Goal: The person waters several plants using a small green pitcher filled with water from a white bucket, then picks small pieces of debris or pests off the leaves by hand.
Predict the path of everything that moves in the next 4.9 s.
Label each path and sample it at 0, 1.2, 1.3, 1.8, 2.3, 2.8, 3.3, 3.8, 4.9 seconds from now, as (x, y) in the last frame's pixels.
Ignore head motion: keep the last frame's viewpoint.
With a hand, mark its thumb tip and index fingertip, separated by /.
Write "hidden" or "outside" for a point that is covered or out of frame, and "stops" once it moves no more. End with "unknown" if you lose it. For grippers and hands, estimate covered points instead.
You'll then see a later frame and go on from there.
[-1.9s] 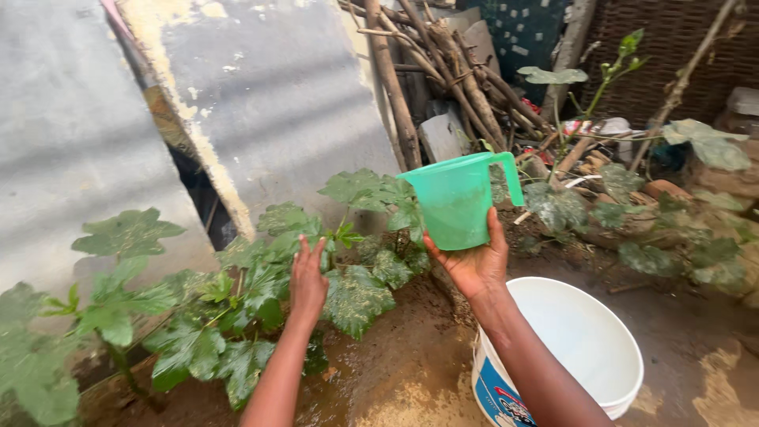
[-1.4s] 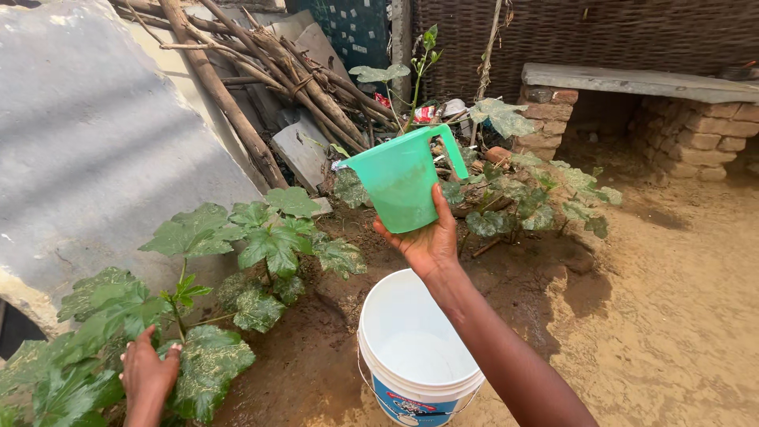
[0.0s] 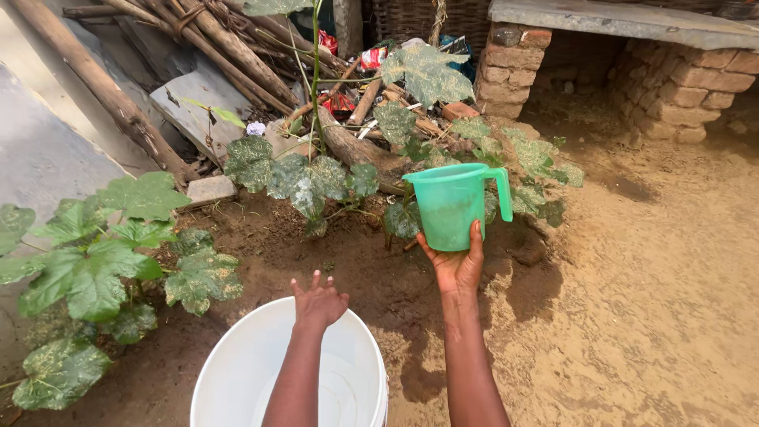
green plastic pitcher: (451, 208) (460, 188) (463, 178) (473, 147) (466, 167) (458, 177) (458, 183) stops
left hand: (345, 295)/(334, 308) (379, 307)/(381, 291) (378, 308)/(382, 295) (374, 313)/(381, 278) (415, 205)/(401, 184) (415, 199)/(412, 183) (400, 192)/(404, 181) (403, 197)/(408, 189) (399, 194)/(399, 191)
right hand: (477, 227)/(464, 213) (481, 198)/(479, 191) (485, 190)/(484, 186) (495, 152)/(489, 151) (495, 172)/(477, 170) (485, 182)/(474, 181) (483, 187)/(474, 187) stops

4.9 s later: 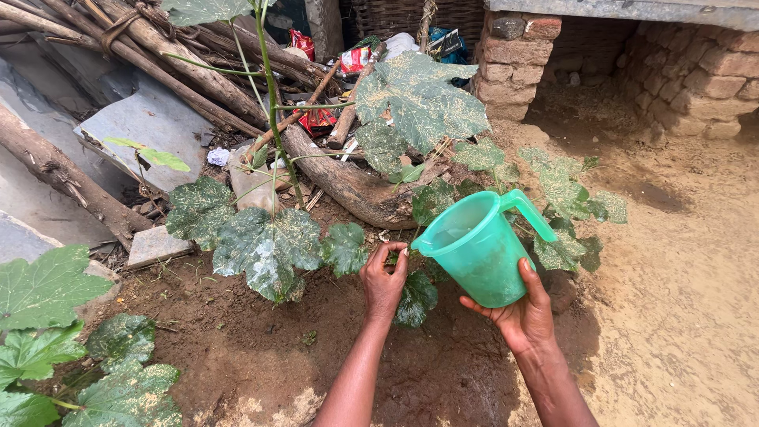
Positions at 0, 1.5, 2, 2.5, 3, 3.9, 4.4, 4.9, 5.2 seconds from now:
green plastic pitcher: (479, 249) (478, 248) (477, 251) (478, 252) (479, 249) (508, 240) (580, 233) (574, 232) (573, 233)
left hand: (403, 252)/(403, 248) (408, 259)/(411, 252) (407, 257)/(406, 254) (407, 256)/(406, 252) (407, 252)/(408, 249) (434, 267)/(433, 261) (441, 295)/(458, 274) (435, 312)/(462, 284) (434, 316)/(462, 282)
right hand: (522, 264)/(501, 249) (522, 264)/(498, 249) (519, 267)/(499, 251) (520, 268)/(502, 250) (523, 267)/(503, 251) (555, 259)/(528, 242) (624, 253)/(600, 232) (610, 251)/(595, 239) (607, 253)/(595, 242)

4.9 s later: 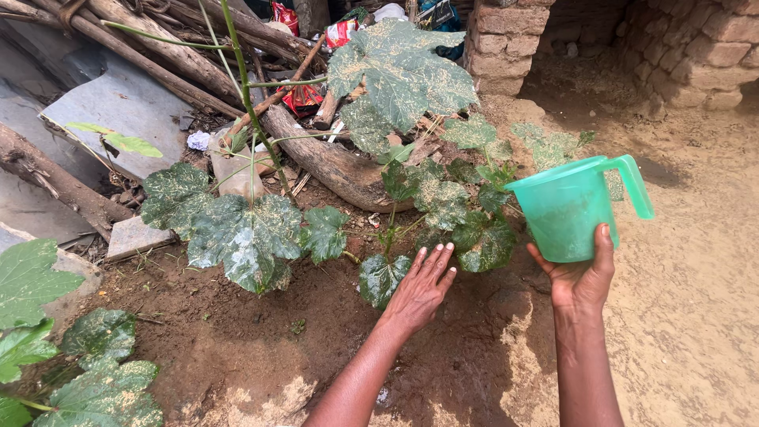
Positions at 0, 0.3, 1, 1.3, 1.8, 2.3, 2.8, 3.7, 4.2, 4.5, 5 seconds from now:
green plastic pitcher: (566, 210) (565, 211) (592, 210) (598, 211) (580, 205) (636, 222) (627, 211) (585, 206) (564, 205) (563, 205) (536, 220)
left hand: (427, 296)/(453, 267) (426, 300)/(453, 264) (424, 298)/(454, 264) (425, 301)/(456, 267) (427, 304)/(456, 270) (424, 300)/(455, 271) (426, 306)/(453, 273) (424, 307)/(453, 275) (427, 300)/(456, 270) (422, 290)/(469, 261) (429, 269)/(451, 242)
right hand: (601, 229)/(587, 216) (599, 231)/(588, 219) (633, 233)/(612, 212) (639, 233)/(617, 214) (621, 225)/(599, 207) (668, 242)/(658, 230) (651, 226)/(660, 237) (622, 226)/(605, 210) (599, 223)/(584, 211) (607, 225)/(586, 209) (575, 238)/(555, 222)

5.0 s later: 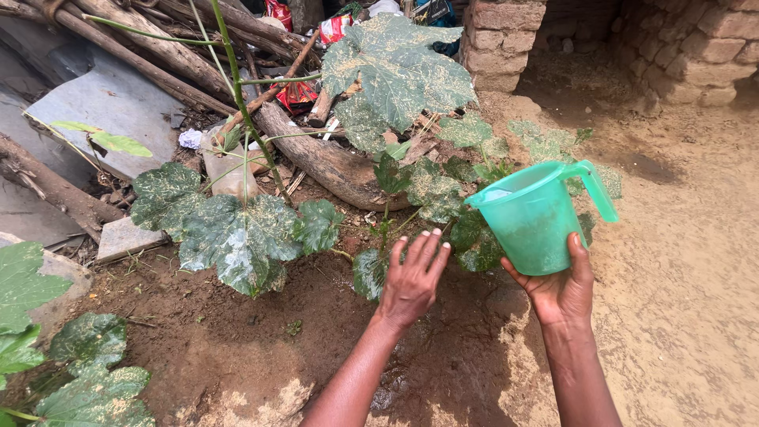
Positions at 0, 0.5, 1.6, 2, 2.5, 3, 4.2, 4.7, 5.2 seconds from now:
green plastic pitcher: (531, 219) (471, 224) (550, 207) (557, 209) (574, 207) (560, 201) (328, 176) (338, 186) (330, 189)
left hand: (423, 270)/(445, 242) (392, 238)/(388, 219) (418, 258)/(436, 235) (427, 267)/(443, 242) (423, 267)/(439, 243) (434, 268)/(448, 245) (263, 259)/(256, 246) (250, 276)/(221, 250) (262, 286)/(226, 260)
right hand: (570, 238)/(550, 222) (515, 238)/(498, 224) (595, 227)/(575, 206) (589, 227)/(583, 215) (614, 228)/(598, 209) (611, 221)/(585, 201) (343, 193)/(353, 177) (350, 203)/(365, 186) (333, 205)/(372, 202)

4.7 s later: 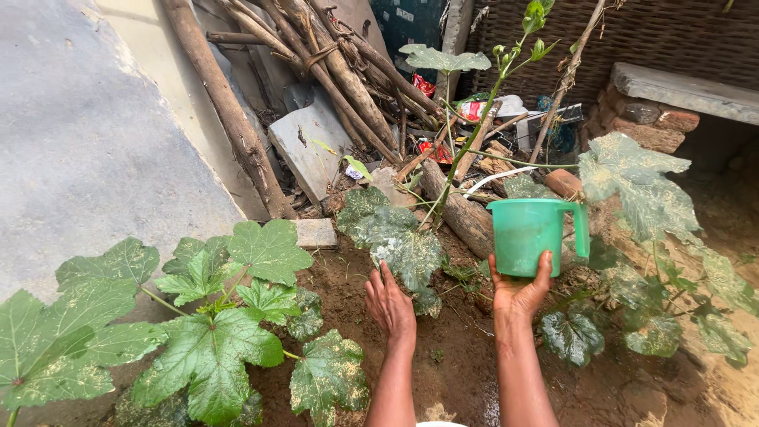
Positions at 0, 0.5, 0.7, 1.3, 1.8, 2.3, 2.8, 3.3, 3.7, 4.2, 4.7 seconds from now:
green plastic pitcher: (527, 237) (500, 238) (500, 238) (502, 235) (496, 236) (493, 230) (481, 231) stops
left hand: (394, 292)/(381, 263) (402, 304)/(380, 273) (399, 307)/(380, 275) (403, 306)/(379, 274) (399, 307)/(376, 275) (399, 314)/(385, 283) stops
right hand: (549, 253)/(541, 243) (513, 252)/(526, 259) (514, 252)/(527, 260) (516, 249)/(526, 253) (510, 250)/(521, 254) (516, 245)/(508, 239) (510, 245)/(500, 238) stops

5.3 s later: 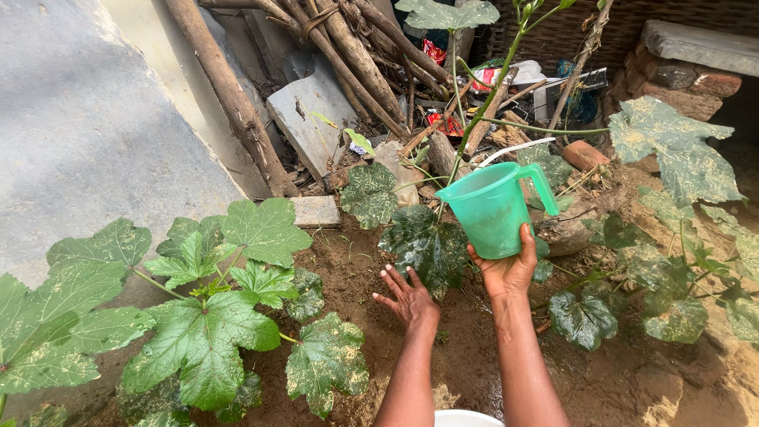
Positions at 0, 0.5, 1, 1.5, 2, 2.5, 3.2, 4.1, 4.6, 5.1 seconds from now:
green plastic pitcher: (489, 211) (431, 225) (428, 226) (435, 226) (421, 249) (300, 288) (282, 281) (378, 234) (383, 248) (157, 322)
left hand: (415, 311)/(405, 266) (450, 302)/(424, 272) (453, 297)/(420, 269) (416, 310)/(412, 267) (237, 291)/(234, 251) (270, 267)/(276, 256) (253, 252)/(254, 239) (217, 325)/(227, 292) outside/(195, 383) outside
right hand: (527, 228)/(505, 216) (460, 235)/(447, 230) (455, 236)/(444, 232) (467, 239)/(450, 229) (462, 267)/(435, 248) (341, 298)/(327, 282) (310, 290)/(319, 273) (433, 247)/(404, 231) (450, 266)/(406, 238) (215, 329)/(203, 297)

